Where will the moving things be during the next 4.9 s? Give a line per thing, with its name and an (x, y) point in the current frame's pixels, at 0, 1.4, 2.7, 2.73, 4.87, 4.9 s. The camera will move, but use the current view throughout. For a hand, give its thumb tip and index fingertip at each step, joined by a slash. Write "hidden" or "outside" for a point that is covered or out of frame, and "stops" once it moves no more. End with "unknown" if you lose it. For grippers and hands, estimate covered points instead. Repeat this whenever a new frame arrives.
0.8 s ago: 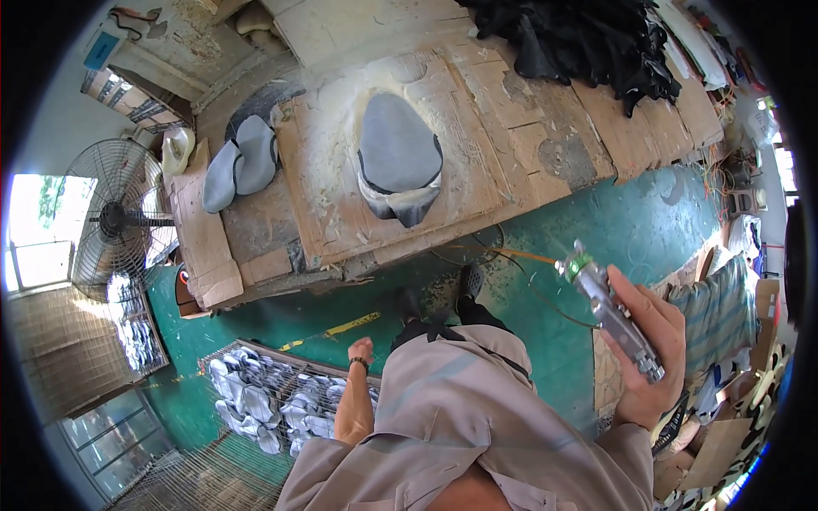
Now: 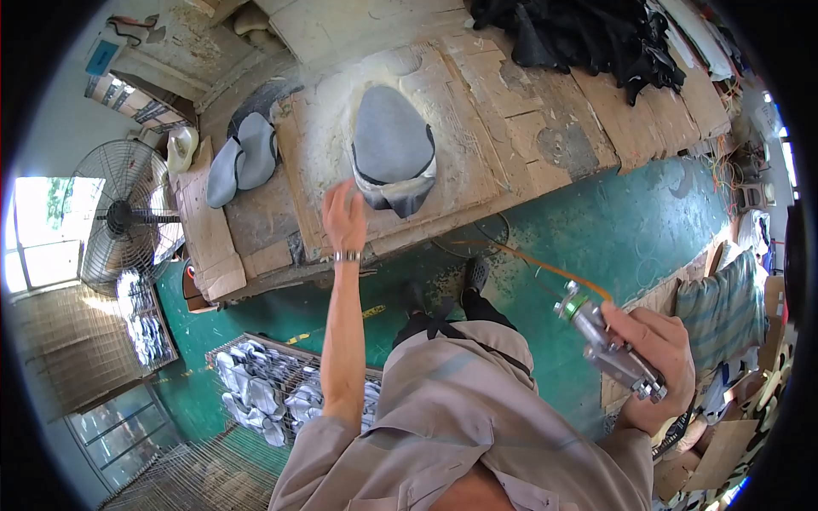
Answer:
silver spray gun with green collar: (611, 345) (515, 254) (537, 263) (545, 277) (388, 461) (401, 461)
gray fabric shoe upper with black trim: (391, 135) (277, 115) (284, 140) stops
left hand: (357, 197)/(349, 184) (246, 111)/(242, 105) (266, 189)/(252, 172) (271, 195)/(256, 176) (364, 317)/(364, 312) (362, 312)/(362, 306)
right hand: (613, 354)/(625, 288) (521, 278)/(505, 214) (523, 303)/(531, 229) (535, 314)/(544, 241) (407, 471)/(377, 430) (419, 472)/(392, 431)

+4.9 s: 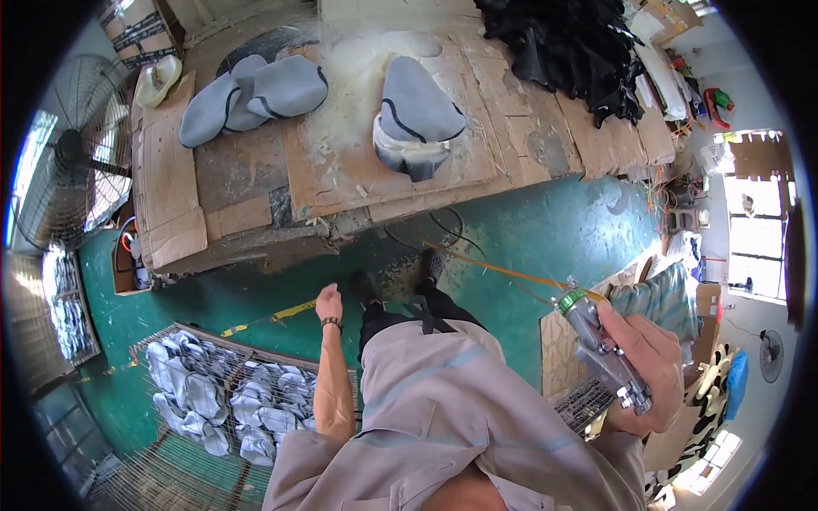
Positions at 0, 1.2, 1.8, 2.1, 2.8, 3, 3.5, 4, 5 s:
silver spray gun with green collar: (601, 349) (658, 237) (657, 205) (647, 194) (662, 228) (657, 232) (669, 236) (661, 230) (569, 183)
gray fabric shoe upper with black trim: (419, 102) (381, 109) (285, 88) stops
gray fabric shoe upper with black trim: hidden hidden (429, 95) (429, 95) (429, 95) (429, 95) (429, 95) (436, 92) (349, 74)
left hand: (336, 291)/(334, 284) (386, 128)/(378, 113) (377, 126)/(359, 112) (354, 207)/(348, 197) (348, 293)/(346, 294) (349, 237)/(343, 233) (399, 129)/(395, 116) (399, 107)/(396, 100) (311, 85)/(297, 82)
right hand: (601, 365)/(618, 296) (658, 257)/(659, 210) (658, 222)/(655, 177) (649, 215)/(644, 162) (664, 247)/(658, 208) (662, 245)/(655, 211) (672, 245)/(670, 203) (665, 241)/(655, 212) (567, 195)/(554, 162)

